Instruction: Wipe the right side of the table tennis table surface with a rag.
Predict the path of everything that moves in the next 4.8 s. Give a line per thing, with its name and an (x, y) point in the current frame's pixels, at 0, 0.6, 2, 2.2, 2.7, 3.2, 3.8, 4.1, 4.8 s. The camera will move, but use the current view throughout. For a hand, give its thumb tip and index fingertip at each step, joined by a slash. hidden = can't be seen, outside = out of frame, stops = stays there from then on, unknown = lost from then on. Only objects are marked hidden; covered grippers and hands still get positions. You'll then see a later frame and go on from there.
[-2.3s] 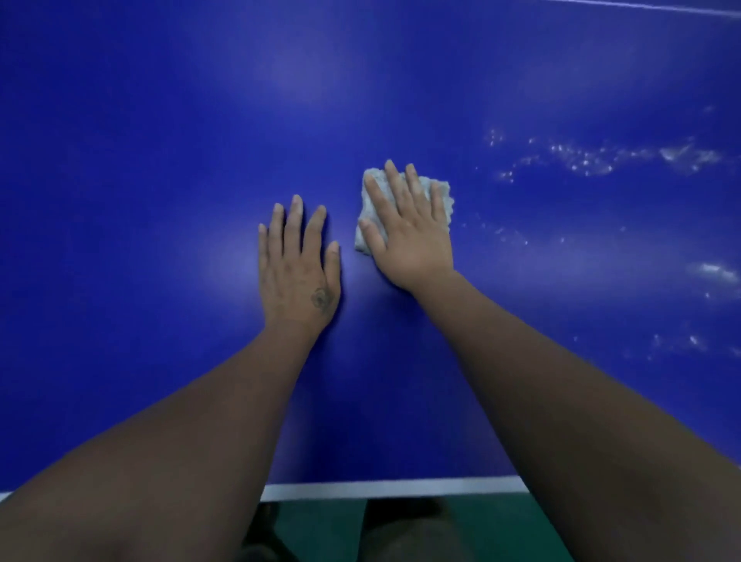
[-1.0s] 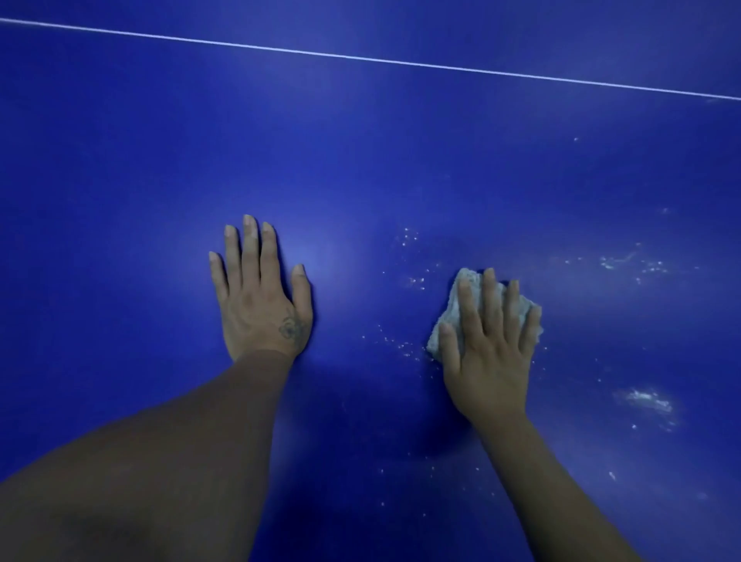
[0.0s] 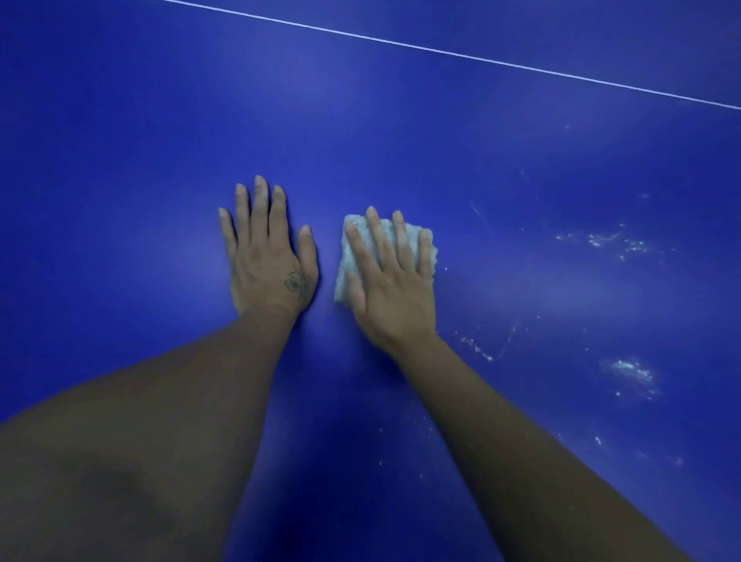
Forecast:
light blue rag: (387, 263) (506, 219) (404, 321) (406, 404) (392, 398) (362, 331) (459, 302) (481, 409) (489, 549)
left hand: (301, 226)/(267, 188) (275, 325)/(247, 283) (274, 324)/(244, 281) (274, 324)/(245, 281) (273, 324)/(243, 281) (273, 325)/(246, 282) (276, 330)/(249, 285) (256, 422)/(239, 368) (247, 456)/(230, 401)
right hand: (357, 270)/(359, 225) (489, 225)/(495, 187) (372, 330)/(384, 282) (375, 418)/(372, 369) (357, 411)/(360, 361) (329, 344)/(335, 293) (427, 302)/(443, 257) (450, 404)/(474, 358) (472, 538)/(502, 499)

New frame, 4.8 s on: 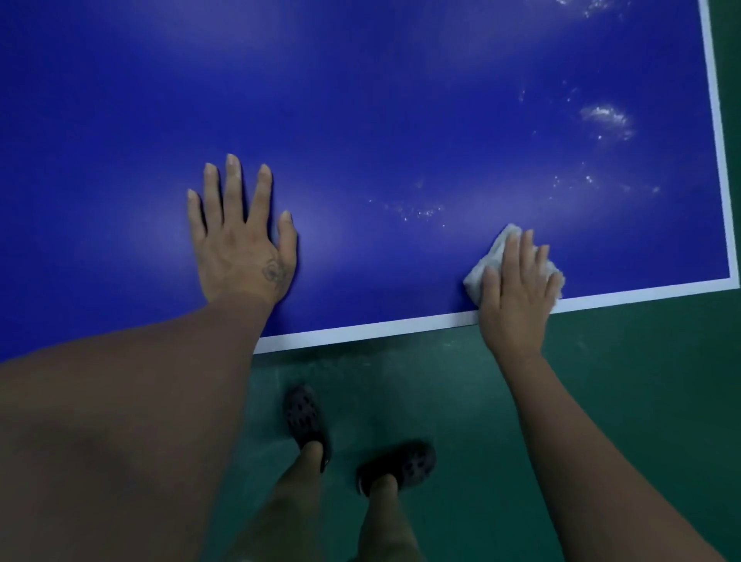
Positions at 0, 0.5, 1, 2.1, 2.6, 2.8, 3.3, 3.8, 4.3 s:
light blue rag: (514, 276) (489, 227) (419, 268) (419, 135) (420, 263) (389, 234) (431, 282) (473, 44) outside
left hand: (283, 211)/(253, 164) (282, 209)/(254, 164) (283, 210)/(253, 163) (282, 212)/(254, 165) (282, 211)/(252, 164) (283, 212)/(254, 164) (284, 202)/(255, 166) (422, 62)/(391, 35) (454, 4)/outside
right hand: (499, 267)/(518, 236) (476, 213)/(498, 183) (388, 269)/(407, 223) (390, 120)/(421, 86) (395, 259)/(408, 219) (366, 231)/(384, 189) (400, 292)/(401, 247) (451, 56)/(443, 11) outside

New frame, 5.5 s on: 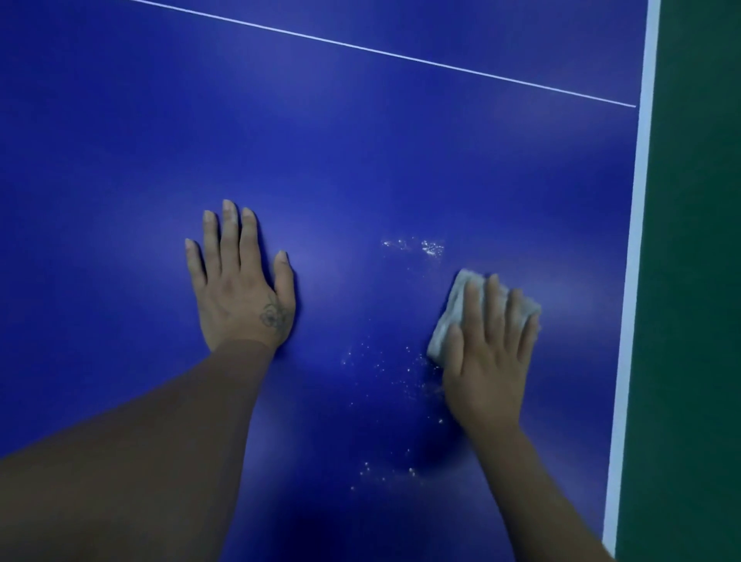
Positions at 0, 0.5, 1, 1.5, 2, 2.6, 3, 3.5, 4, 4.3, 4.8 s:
light blue rag: (484, 326) (449, 173) (384, 293) (351, 317) (482, 377) (462, 457) (481, 332) (432, 433) (435, 443) (397, 334) (351, 395)
left hand: (274, 253)/(233, 211) (274, 253)/(235, 212) (275, 257)/(236, 215) (261, 372)/(231, 329) (261, 375)/(233, 328) (260, 374)/(232, 329) (261, 375)/(232, 330) (252, 410)/(228, 358) (237, 426)/(215, 379) stops
right hand: (464, 328)/(483, 285) (418, 161)/(448, 129) (347, 301)/(358, 253) (321, 331)/(319, 284) (457, 375)/(486, 334) (436, 453)/(467, 413) (456, 321)/(493, 290) (403, 431)/(424, 387) (403, 439)/(431, 395) (364, 333)/(394, 291) (325, 400)/(329, 349)

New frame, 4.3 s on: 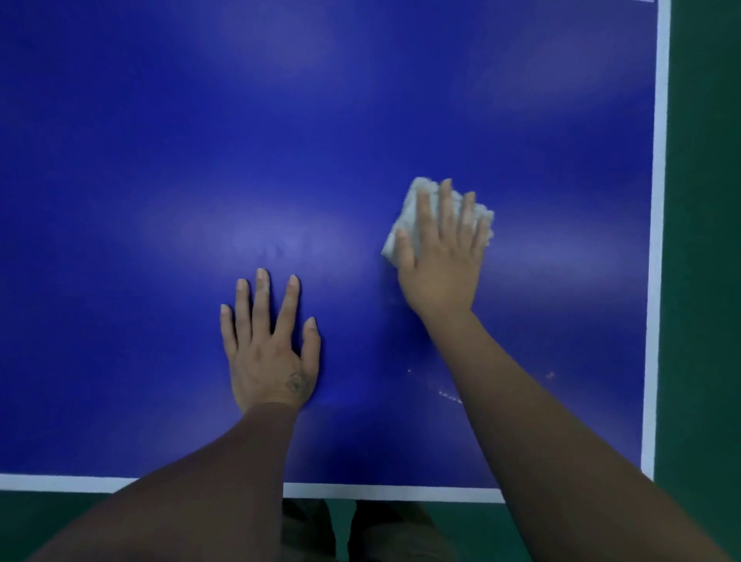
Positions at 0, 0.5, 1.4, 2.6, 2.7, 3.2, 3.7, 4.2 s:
light blue rag: (439, 228) (402, 285) (566, 322) (506, 456) (518, 402) (458, 483) (446, 465) (346, 434)
left hand: (305, 317)/(283, 277) (303, 319)/(280, 278) (306, 335)/(283, 288) (296, 368)/(279, 320) (297, 365)/(280, 317) (296, 365)/(282, 316) (296, 364)/(282, 316) (284, 362)/(280, 317)
right hand: (408, 230)/(433, 190) (378, 291)/(378, 245) (542, 312)/(563, 277) (484, 443)/(515, 411) (500, 388)/(538, 362) (435, 476)/(449, 434) (422, 458)/(442, 415) (315, 433)/(334, 390)

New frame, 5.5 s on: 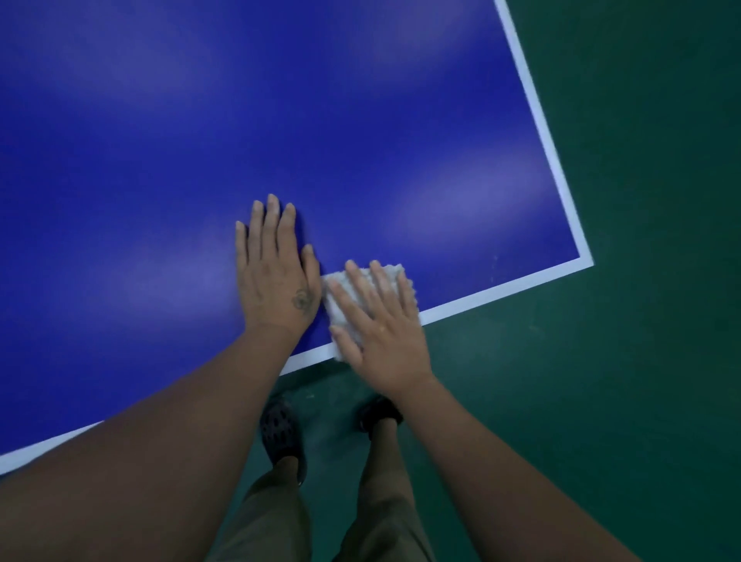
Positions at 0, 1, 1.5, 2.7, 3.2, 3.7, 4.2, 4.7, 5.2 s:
light blue rag: (370, 311) (462, 204) (468, 139) outside outside (464, 114) (474, 143) (550, 226) (481, 230)
left hand: (303, 242)/(281, 204) (399, 200)/(378, 163) (389, 171)/(369, 156) (364, 28)/outside (362, 25)/outside (359, 33)/(334, 1) (344, 193)/(314, 166) (346, 229)/(318, 202) (401, 274)/(367, 245)
right hand: (339, 318)/(339, 275) (441, 219)/(428, 181) (445, 150)/(434, 115) outside outside (444, 125)/(436, 84) (453, 141)/(461, 107) (528, 223)/(541, 188) (454, 239)/(452, 197)

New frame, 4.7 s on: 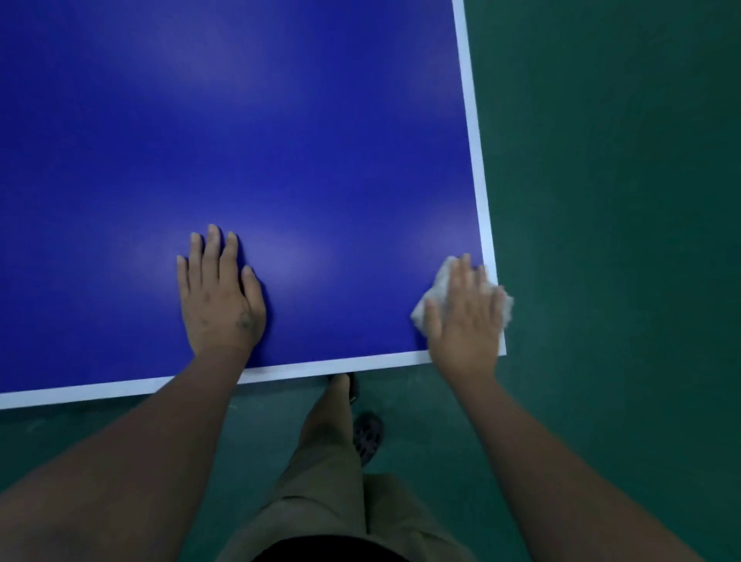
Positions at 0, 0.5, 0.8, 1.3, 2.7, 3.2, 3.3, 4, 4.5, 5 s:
light blue rag: (462, 305) (386, 294) (458, 313) (391, 339) (348, 521) outside outside outside outside outside
left hand: (242, 267)/(224, 236) (289, 321)/(264, 286) (295, 323)/(261, 281) (297, 325)/(262, 283) outside outside outside outside outside outside
right hand: (439, 297)/(463, 264) (354, 298)/(365, 256) (438, 304)/(466, 274) (386, 366)/(361, 326) (314, 546)/(263, 531) outside outside outside outside outside

